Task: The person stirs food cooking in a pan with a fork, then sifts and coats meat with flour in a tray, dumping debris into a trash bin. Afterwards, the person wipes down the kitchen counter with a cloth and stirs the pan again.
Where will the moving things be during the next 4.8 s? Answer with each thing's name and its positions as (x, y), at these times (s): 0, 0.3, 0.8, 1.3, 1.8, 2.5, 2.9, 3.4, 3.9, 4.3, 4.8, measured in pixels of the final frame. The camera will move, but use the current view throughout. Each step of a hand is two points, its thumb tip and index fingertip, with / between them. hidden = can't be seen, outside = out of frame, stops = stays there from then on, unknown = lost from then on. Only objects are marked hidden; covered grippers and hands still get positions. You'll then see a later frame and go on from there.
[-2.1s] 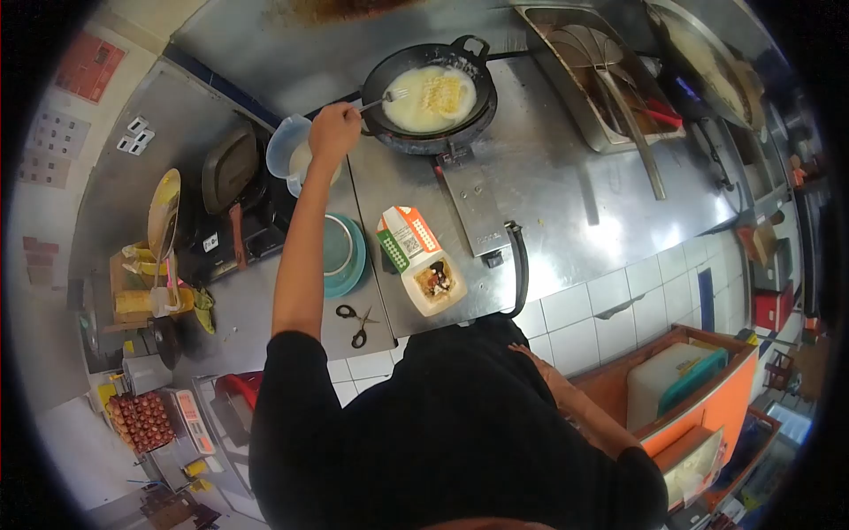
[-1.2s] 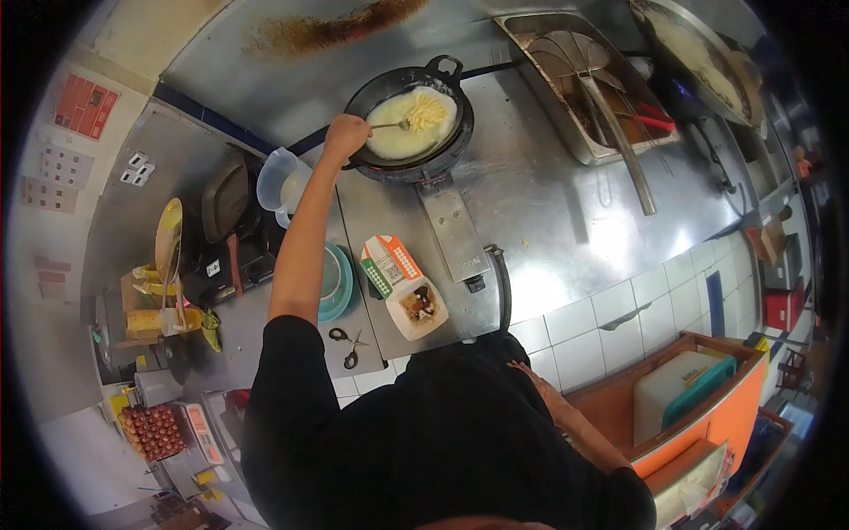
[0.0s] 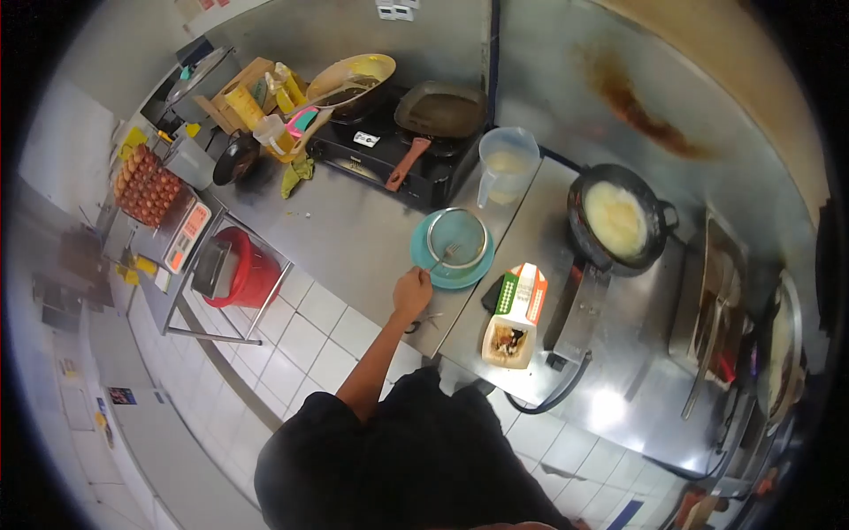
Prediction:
left hand: (427, 273)/(423, 277) (424, 290)/(407, 272) (473, 446)/(480, 437) outside (353, 523)/(365, 527) (245, 501)/(253, 506) outside outside outside outside outside
right hand: (512, 445)/(518, 436) (487, 448)/(494, 446) (411, 487)/(422, 488) outside (299, 431)/(303, 430) (248, 428)/(250, 430) (237, 453)/(241, 449) (229, 505)/(233, 502) outside outside outside

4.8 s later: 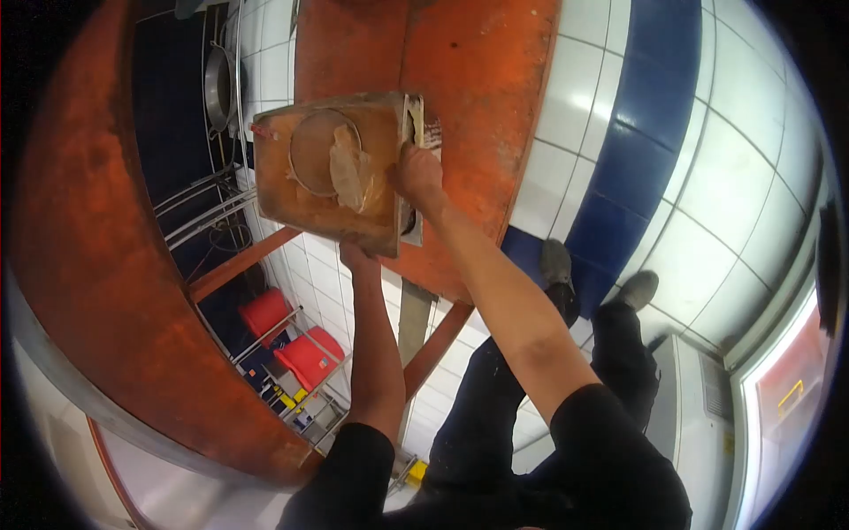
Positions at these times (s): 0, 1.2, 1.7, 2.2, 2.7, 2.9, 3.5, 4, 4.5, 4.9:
steel tray of orange flour: (332, 172) (703, 296) hidden hidden hidden outside hidden hidden hidden hidden
clear plastic bag: (349, 170) (349, 170) (349, 170) (349, 170) (349, 170) (349, 170) (153, 227) hidden hidden hidden
left hand: (351, 228)/(348, 219) (568, 469)/(586, 452) unknown
right hand: (387, 166)/(406, 157) outside/(690, 520) unknown

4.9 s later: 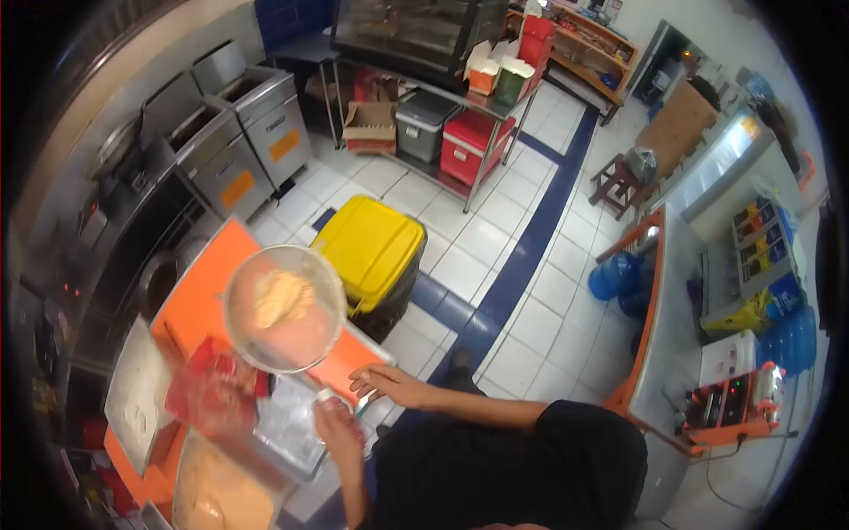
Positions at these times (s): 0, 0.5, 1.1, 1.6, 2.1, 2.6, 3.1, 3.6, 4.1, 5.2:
round sieve with red handle: (284, 309) (464, 209) (468, 207) (369, 261) (391, 212) (354, 244) outside outside (255, 521) (255, 508)
yellow trash bin lid: (370, 249) (370, 249) (366, 226) (337, 230) (349, 229) (355, 258) stops
crumpled flour-coated plastic: (219, 473) (219, 473) (219, 473) (219, 473) (219, 473) (219, 473) (219, 473) (219, 473) (208, 468) (174, 478)
left hand: (325, 403)/(333, 399) (472, 231)/(470, 236) (391, 200)/(390, 200) (369, 195)/(357, 193) (377, 199)/(366, 195) (474, 288)/(464, 284) outside outside outside outside
right hand: (364, 369)/(356, 380) (494, 219)/(486, 229) (484, 186)/(481, 195) (411, 226)/(399, 219) (427, 205)/(419, 203) (435, 266)/(421, 273) (275, 494)/(270, 490) (194, 468)/(194, 466) (206, 465)/(206, 458) (176, 483)/(173, 474)

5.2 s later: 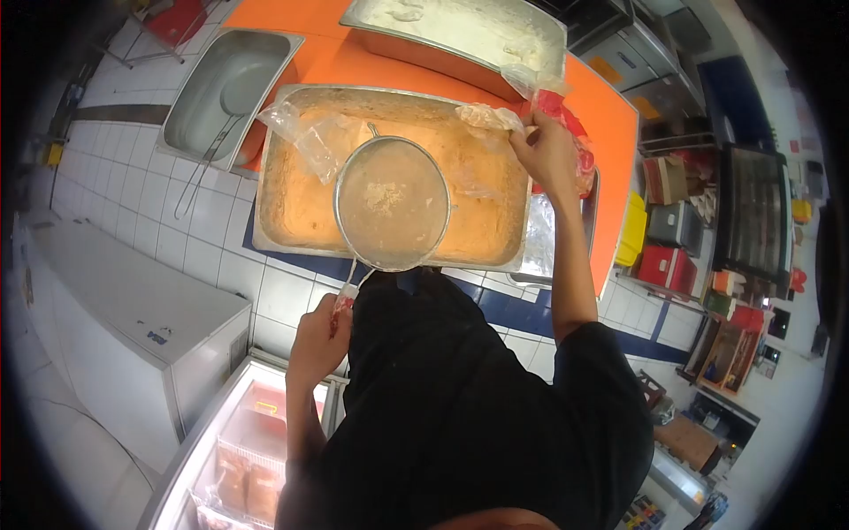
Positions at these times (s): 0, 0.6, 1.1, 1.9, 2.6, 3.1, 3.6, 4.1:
round sieve with red handle: (391, 204) (391, 187) (403, 197) (675, 292) (657, 310) (642, 234) (655, 239) (665, 262)
yellow trash bin lid: (631, 229) (631, 229) (631, 229) (631, 229) (612, 221) (644, 218) (637, 217) (629, 229)
crumpled flour-coated plastic: (488, 118) (497, 156) (444, 210) (682, 305) (682, 305) hidden hidden hidden
left hand: (346, 307)/(338, 316) (371, 272)/(362, 288) (406, 304)/(395, 319) (656, 349)/(655, 344) (642, 246)/(643, 241) (682, 247)/(682, 242) (678, 251)/(678, 244) (672, 341)/(669, 342)
right hand: (515, 137)/(523, 130) (520, 170)/(523, 153) (472, 199)/(467, 174) (658, 341)/(650, 335) (659, 334)/(654, 333) (660, 273)/(660, 271) (667, 279)/(663, 276) (674, 323)/(666, 324)

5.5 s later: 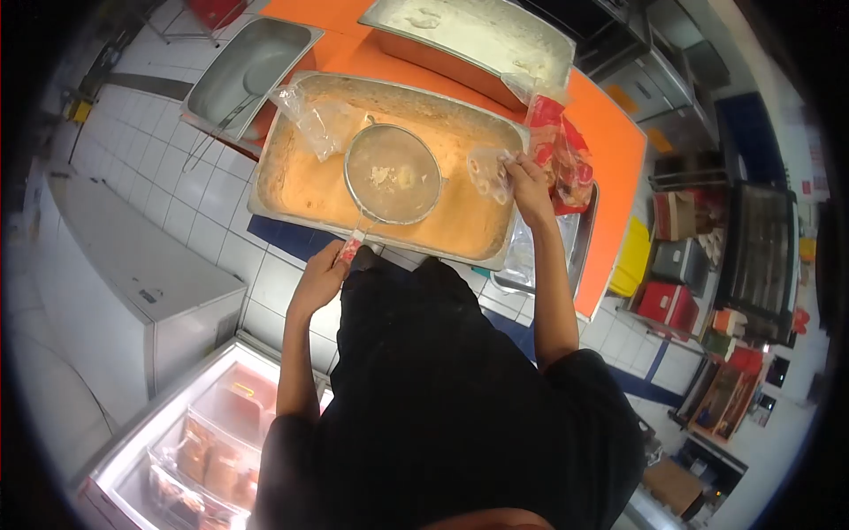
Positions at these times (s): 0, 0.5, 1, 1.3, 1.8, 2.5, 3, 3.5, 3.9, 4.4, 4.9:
round sieve with red handle: (393, 174) (388, 170) (388, 170) (388, 170) (388, 170) (388, 170) (388, 170) (388, 170) (389, 171) (362, 156) (240, 158)
clear disposable plastic glove: (490, 174) (465, 190) (479, 185) (468, 181) (482, 170) (499, 182) (507, 195) (484, 192) hidden hidden hidden
left hand: (345, 258)/(346, 261) (454, 184)/(444, 174) (459, 162)/(468, 161) (463, 168)/(464, 159) (467, 161)/(460, 160) (481, 202)/(482, 195) (492, 220)/(492, 211) (487, 235)/(493, 233) (344, 213)/(330, 212) (313, 234)/(309, 240) (217, 265)/(215, 271)
right hand: (507, 163)/(499, 165) (488, 186)/(478, 189) (505, 177)/(493, 172) (478, 193)/(482, 183) (506, 183)/(515, 192) (522, 175)/(492, 164) (522, 180)/(491, 183) (510, 165)/(473, 166) (454, 185)/(457, 182) (408, 191)/(410, 170) (364, 204)/(369, 170)

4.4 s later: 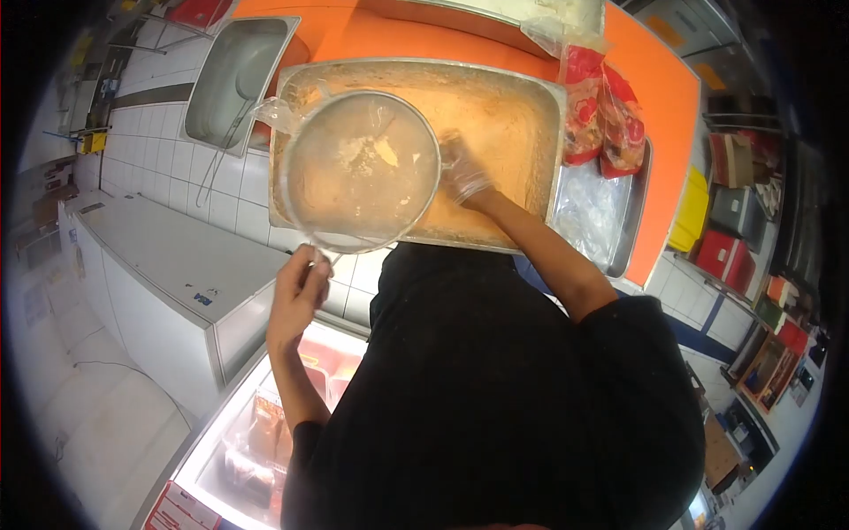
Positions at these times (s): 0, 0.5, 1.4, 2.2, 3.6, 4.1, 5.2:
round sieve with red handle: (361, 171) (228, 221) (405, 180) (395, 167) (391, 158) (429, 165) (431, 162)
left hand: (326, 266)/(325, 272) (242, 319)/(243, 323) (360, 244)/(364, 260) (359, 239)/(368, 257) (348, 234)/(357, 248) (387, 223)/(392, 240) (386, 223)/(389, 242)
right hand: (434, 171)/(435, 147) (388, 194)/(388, 156) (482, 121)/(482, 120) unknown

